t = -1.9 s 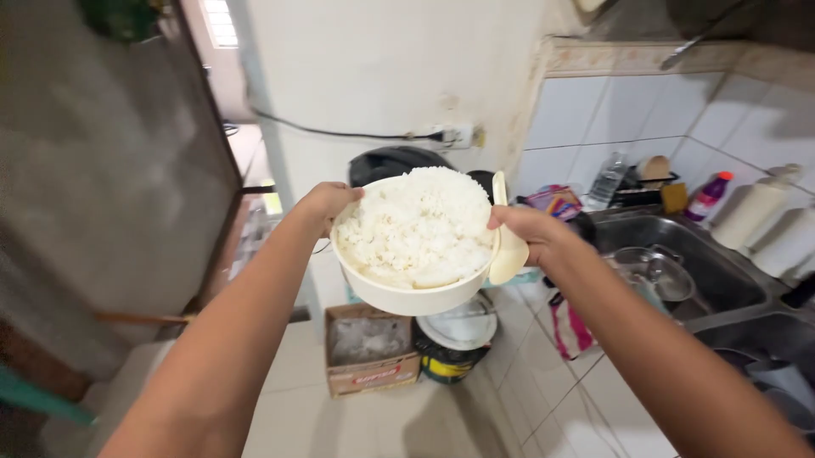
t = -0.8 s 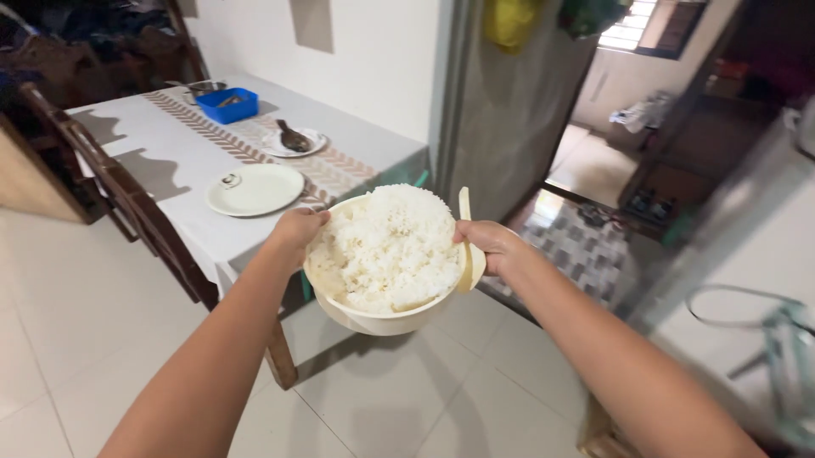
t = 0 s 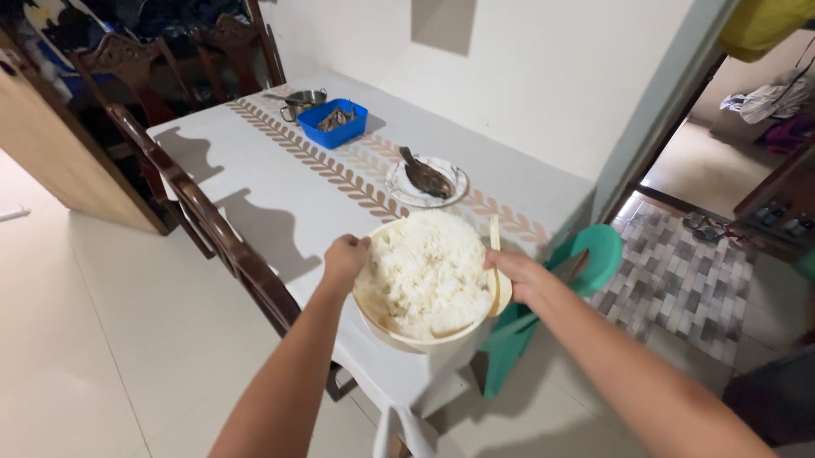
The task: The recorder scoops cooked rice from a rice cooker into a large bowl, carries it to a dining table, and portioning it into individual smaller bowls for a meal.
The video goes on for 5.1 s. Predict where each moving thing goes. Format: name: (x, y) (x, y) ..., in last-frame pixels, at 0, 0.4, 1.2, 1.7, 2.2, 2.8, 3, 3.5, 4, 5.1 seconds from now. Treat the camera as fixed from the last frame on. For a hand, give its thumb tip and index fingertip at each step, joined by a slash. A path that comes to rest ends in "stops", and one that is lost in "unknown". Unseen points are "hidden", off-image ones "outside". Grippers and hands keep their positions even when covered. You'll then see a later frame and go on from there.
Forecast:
large cream bowl of rice: (425, 280) (408, 267) (406, 264) (405, 260) (413, 265) (371, 251) (351, 236) (338, 214) (346, 210) (357, 177)
cream rice paddle: (498, 274) (468, 255) (444, 217) (432, 237) (446, 244) (403, 231) (380, 219) (367, 198) (373, 189) (379, 152)
large pale green plate: (400, 275) (400, 275) (400, 275) (400, 275) (405, 280) (366, 259) (343, 242) (324, 218) (334, 216) (348, 186)
left hand: (368, 239)/(361, 245) (358, 232)/(356, 241) (362, 243)/(360, 254) (360, 244)/(358, 254) (356, 241)/(355, 252) (333, 217)/(332, 233) (317, 204)/(313, 219) (305, 180)/(307, 194) (308, 189)/(307, 196) (322, 173)/(321, 172)
right hand: (484, 266)/(472, 262) (456, 255)/(449, 248) (439, 216)/(437, 215) (433, 242)/(438, 240) (473, 265)/(469, 275) (429, 262)/(427, 257) (409, 252)/(409, 245) (387, 220)/(392, 217) (396, 220)/(399, 223) (392, 176)/(398, 174)

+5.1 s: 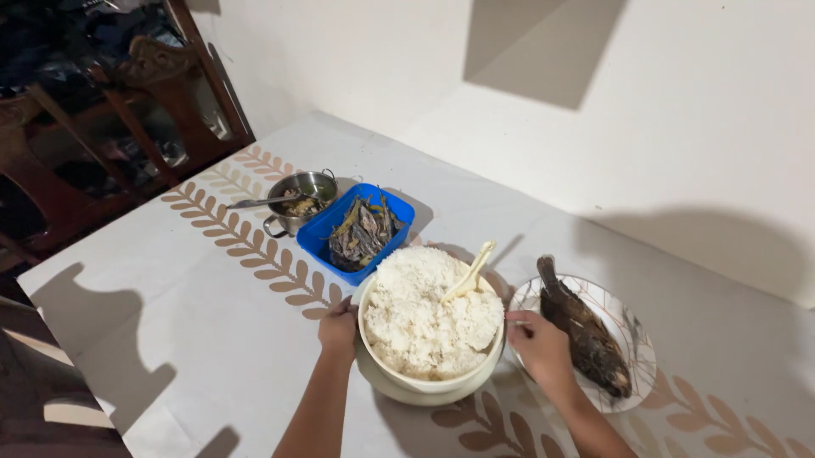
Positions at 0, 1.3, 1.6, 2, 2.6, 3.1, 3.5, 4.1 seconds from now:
large cream bowl of rice: (430, 319) (450, 283) (450, 283) (450, 283) (450, 283) hidden hidden hidden
cream rice paddle: (467, 275) (482, 238) (482, 238) (482, 238) (482, 238) hidden hidden hidden
large pale green plate: (427, 350) (443, 307) (443, 307) (443, 307) (443, 307) hidden hidden hidden
marbled plate with fried fish: (583, 341) (579, 368) (576, 364) (576, 364) (576, 364) (576, 364) hidden hidden
left hand: (361, 308)/(354, 301) (377, 292)/(370, 284) (382, 292)/(371, 284) (424, 324)/(418, 305) outside unknown
right hand: (509, 328)/(511, 316) (544, 417)/(541, 405) (561, 416)/(562, 396) (674, 445)/(671, 418) outside unknown

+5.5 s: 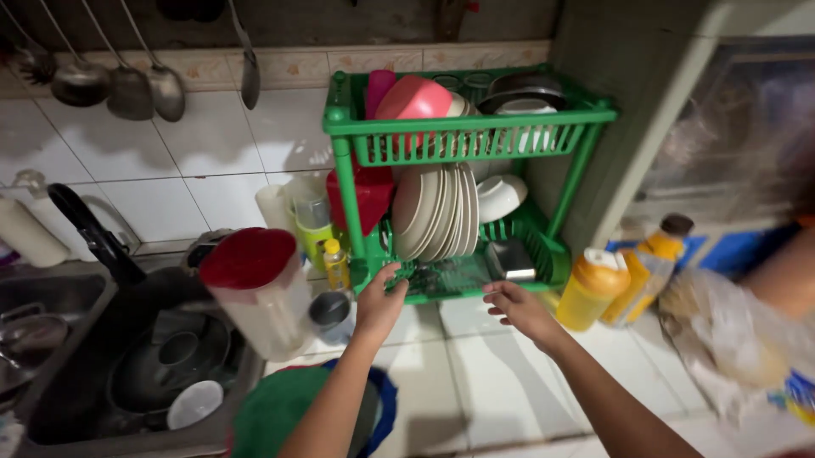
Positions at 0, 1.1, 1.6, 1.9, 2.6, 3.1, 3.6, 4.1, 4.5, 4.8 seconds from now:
white marbled plate: (471, 211) (474, 210) (461, 273) (409, 336) (400, 329) (413, 343) (413, 355) (368, 332) (360, 325) (357, 325)
white marbled plate: (463, 211) (463, 211) (463, 211) (463, 211) (459, 229) (460, 280) (413, 348) (369, 329) (360, 322) (357, 321)
large cream plate: (410, 214) (410, 214) (410, 214) (410, 214) (410, 214) (410, 214) (410, 214) (410, 214) (387, 222) (391, 228)
left hand: (405, 280)/(394, 264) (415, 257)/(402, 244) (447, 232)/(425, 230) (394, 298)/(397, 275) (339, 305)/(347, 292) (350, 317)/(364, 309) (344, 325)/(375, 317) (311, 328)/(318, 316) (300, 325)/(308, 314) (288, 320)/(306, 311)
right hand: (493, 294)/(485, 291) (472, 252)/(474, 243) (478, 343)/(476, 319) (414, 390)/(411, 344) (457, 252)/(455, 246) (493, 326)/(492, 308) (453, 409)/(417, 387) (418, 247)/(391, 229) (410, 250)/(398, 243) (434, 263)/(411, 253)

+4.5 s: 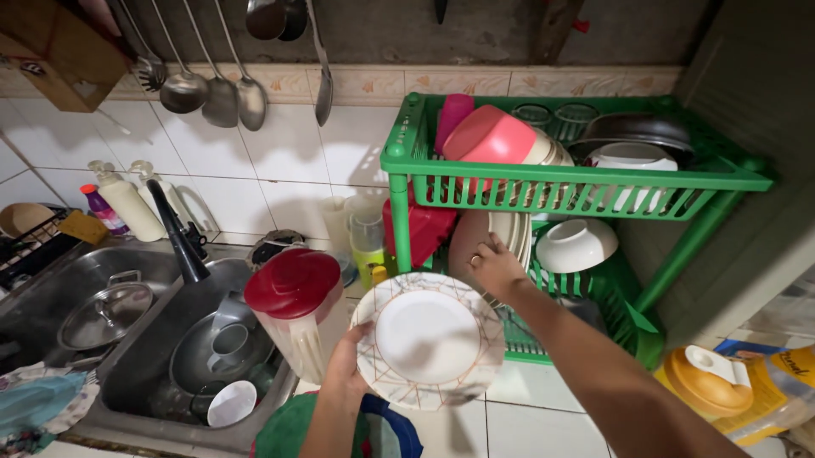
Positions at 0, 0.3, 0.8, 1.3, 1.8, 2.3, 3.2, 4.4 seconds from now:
white marbled plate: (428, 342) (426, 341) (425, 314) (470, 317) (540, 416) (547, 417) outside hidden
white marbled plate: (428, 338) (427, 333) (426, 299) (463, 300) (529, 409) (538, 414) (552, 444) (552, 444)
large cream plate: (469, 247) (475, 253) (489, 381) (598, 447) (546, 450) (545, 445) outside outside
pink plastic bowl: (488, 139) (488, 139) (488, 139) (488, 139) (488, 139) (488, 139) (488, 139) (463, 158)
stainless steel bowl: (633, 135) (633, 135) (633, 135) (633, 135) (633, 135) (633, 135) (633, 135) (592, 170)
left hand: (369, 326)/(378, 316) (361, 320)/(376, 314) (363, 290)/(376, 284) (401, 305)/(411, 294) (475, 385)/(475, 370) (490, 407)/(470, 387) (435, 345)/(420, 311) (487, 171)/(451, 130)
right hand: (483, 274)/(472, 264) (507, 293)/(485, 278) (559, 354)/(528, 340) (664, 415)/(661, 411) (624, 418)/(611, 421) (619, 421)/(602, 431) (537, 370)/(536, 346) (544, 178)/(560, 133)

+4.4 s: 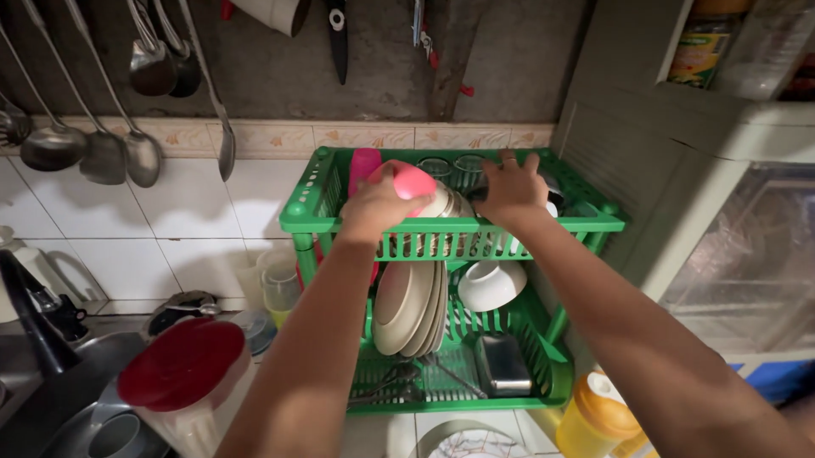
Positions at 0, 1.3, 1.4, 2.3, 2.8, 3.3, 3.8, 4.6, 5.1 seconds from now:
pink plastic bowl: (402, 184) (432, 157) (443, 162) (498, 421) (502, 437) outside (451, 434) (475, 456) (475, 456)
stainless steel bowl: (516, 191) (559, 188) (581, 205) (564, 391) (522, 407) (516, 428) (579, 423) outside outside
left hand: (425, 197)/(387, 162) (419, 200)/(446, 163) (430, 209)/(456, 168) (478, 386)/(476, 378) (461, 396)/(473, 395) (465, 405)/(474, 406) (435, 451)/(426, 421) (470, 402)/(449, 378) (346, 295)/(346, 281)
right hand: (475, 202)/(484, 162) (585, 241)/(574, 179) (599, 251)/(602, 189) (587, 385)/(585, 370) (546, 405)/(550, 403) (546, 425)/(550, 413) (604, 430)/(615, 413) (563, 423)/(573, 407) (463, 320)/(465, 290)

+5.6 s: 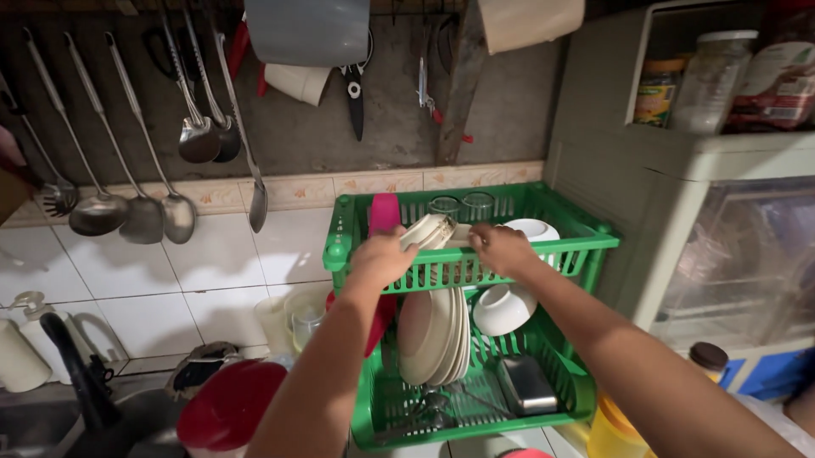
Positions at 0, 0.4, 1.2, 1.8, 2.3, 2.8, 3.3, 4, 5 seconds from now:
stack of cream patterned bowls: (429, 234) (426, 235) (441, 241) (430, 233) (438, 222) (488, 216) (570, 325) outside outside
left hand: (415, 242)/(402, 225) (444, 250)/(398, 219) (447, 259)/(424, 230) (442, 260)/(409, 225) (425, 234)/(415, 207) (448, 224)/(455, 190) (533, 303)/(533, 269) (544, 456)/(536, 449) outside/(513, 452)
right hand: (472, 234)/(473, 229) (450, 228)/(463, 247) (461, 227)/(462, 242) (446, 225)/(449, 238) (455, 227)/(465, 248) (488, 241)/(506, 201) (597, 299)/(596, 282) (585, 449)/outside outside/(603, 456)

